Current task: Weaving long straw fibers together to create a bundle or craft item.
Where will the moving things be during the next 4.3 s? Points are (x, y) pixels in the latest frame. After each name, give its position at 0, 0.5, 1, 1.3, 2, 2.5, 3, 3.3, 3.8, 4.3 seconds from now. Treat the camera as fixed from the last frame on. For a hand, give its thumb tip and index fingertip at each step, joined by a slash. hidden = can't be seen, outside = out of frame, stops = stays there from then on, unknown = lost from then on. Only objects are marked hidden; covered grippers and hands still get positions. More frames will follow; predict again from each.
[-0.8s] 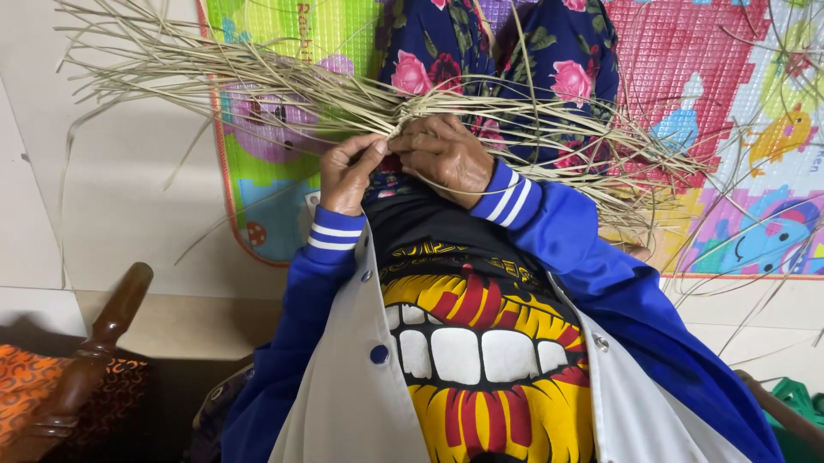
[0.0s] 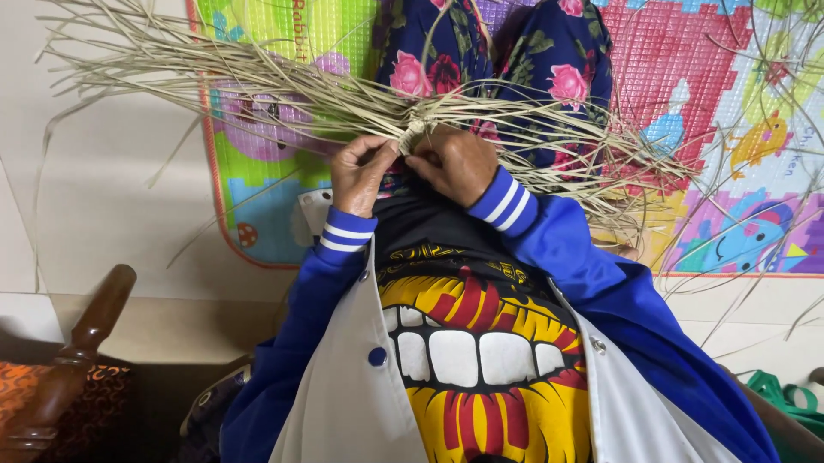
right hand: (412, 163)/(418, 155) (414, 158)/(417, 158) (407, 154)/(409, 153) (386, 159)/(386, 156) (401, 123)/(407, 119) (391, 125)/(393, 124) (401, 147)/(403, 136) (405, 157)/(411, 148) (418, 157)/(425, 154) (419, 160)/(432, 158)

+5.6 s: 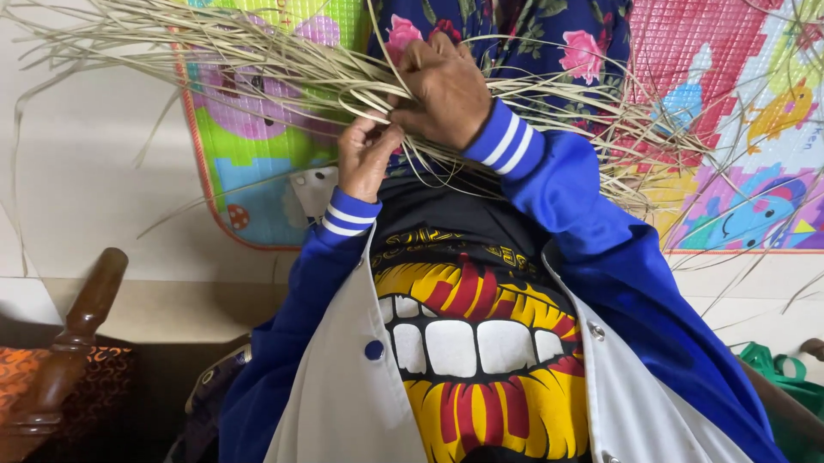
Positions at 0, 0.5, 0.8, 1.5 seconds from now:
right hand: (392, 116)/(412, 103) (387, 102)/(401, 88) (399, 102)/(411, 112) (430, 134)/(429, 119)

